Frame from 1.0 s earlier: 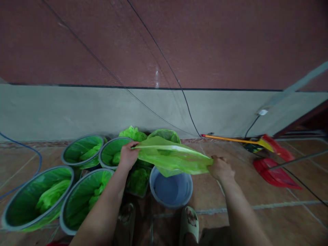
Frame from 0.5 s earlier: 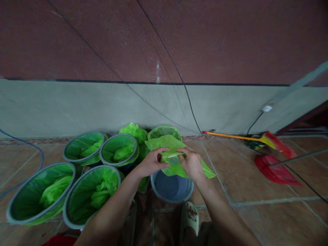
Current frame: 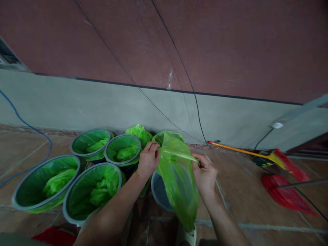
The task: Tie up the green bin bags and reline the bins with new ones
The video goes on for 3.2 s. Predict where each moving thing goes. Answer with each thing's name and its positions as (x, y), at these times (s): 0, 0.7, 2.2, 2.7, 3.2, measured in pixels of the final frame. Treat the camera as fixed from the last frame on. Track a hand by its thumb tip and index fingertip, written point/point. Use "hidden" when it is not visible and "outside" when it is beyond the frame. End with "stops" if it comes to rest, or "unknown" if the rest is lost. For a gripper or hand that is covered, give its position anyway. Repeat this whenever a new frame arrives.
green plastic bin bag: (177, 176) (173, 185) (166, 155) (179, 171) (178, 174)
left hand: (156, 151)/(161, 148) (166, 161)/(170, 157) (125, 142)/(126, 139) (156, 166)/(153, 169) (157, 171)/(156, 172)
right hand: (195, 161)/(191, 157) (187, 162)/(180, 155) (198, 188)/(195, 192) (172, 204)/(163, 193) (173, 211)/(163, 205)

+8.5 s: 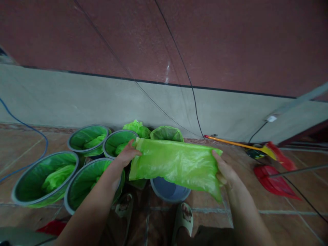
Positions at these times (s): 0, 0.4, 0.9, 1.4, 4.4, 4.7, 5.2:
green plastic bin bag: (175, 166) (161, 156) (161, 168) (160, 172) (171, 182) (170, 181) (165, 182)
left hand: (143, 154)/(138, 140) (140, 148)/(140, 145) (144, 158)/(148, 154) (151, 163)/(157, 163) (147, 166)/(147, 166) (149, 167)/(148, 168) (162, 161)/(162, 146)
right hand: (209, 152)/(204, 158) (193, 164)/(196, 156) (191, 167)/(189, 165) (189, 167)/(187, 165) (193, 179)/(195, 170) (191, 180)/(189, 175) (184, 176)/(178, 181)

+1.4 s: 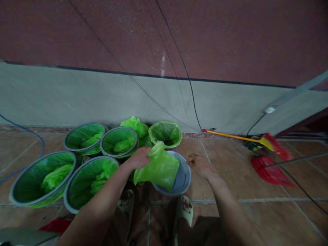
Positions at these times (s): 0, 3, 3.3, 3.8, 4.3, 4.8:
green plastic bin bag: (159, 168) (170, 177) (170, 177) (164, 178) (168, 180) (172, 182)
left hand: (149, 160)/(155, 159) (146, 163)/(146, 163) (148, 164)/(147, 164) (161, 158)/(160, 143) (164, 153)/(165, 156) (166, 155)/(166, 158)
right hand: (188, 162)/(186, 159) (192, 174)/(194, 165) (190, 174)/(189, 169) (183, 171)/(177, 176) (190, 167)/(191, 159) (183, 155)/(181, 160)

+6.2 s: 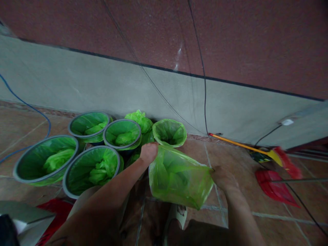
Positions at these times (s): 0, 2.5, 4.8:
green plastic bin bag: (178, 178) (170, 176) (169, 180)
left hand: (156, 148)/(156, 148) (149, 189)/(151, 186) (167, 155)/(167, 155)

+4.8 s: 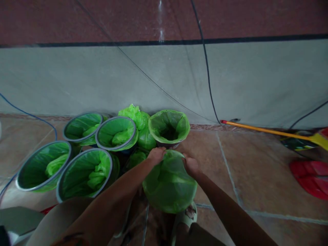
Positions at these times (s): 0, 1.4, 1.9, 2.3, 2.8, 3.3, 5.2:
green plastic bin bag: (170, 182) (176, 181) (176, 186) (178, 186) (178, 178) (179, 182) (174, 178)
round light blue plastic bin: (170, 183) (176, 182) (176, 187) (178, 188) (178, 180) (179, 184) (174, 179)
left hand: (166, 153)/(167, 152) (165, 155)/(165, 152) (166, 153)/(161, 147) (166, 157)/(164, 158) (164, 160)/(162, 151) (173, 154)/(169, 152) (167, 158)/(159, 147)

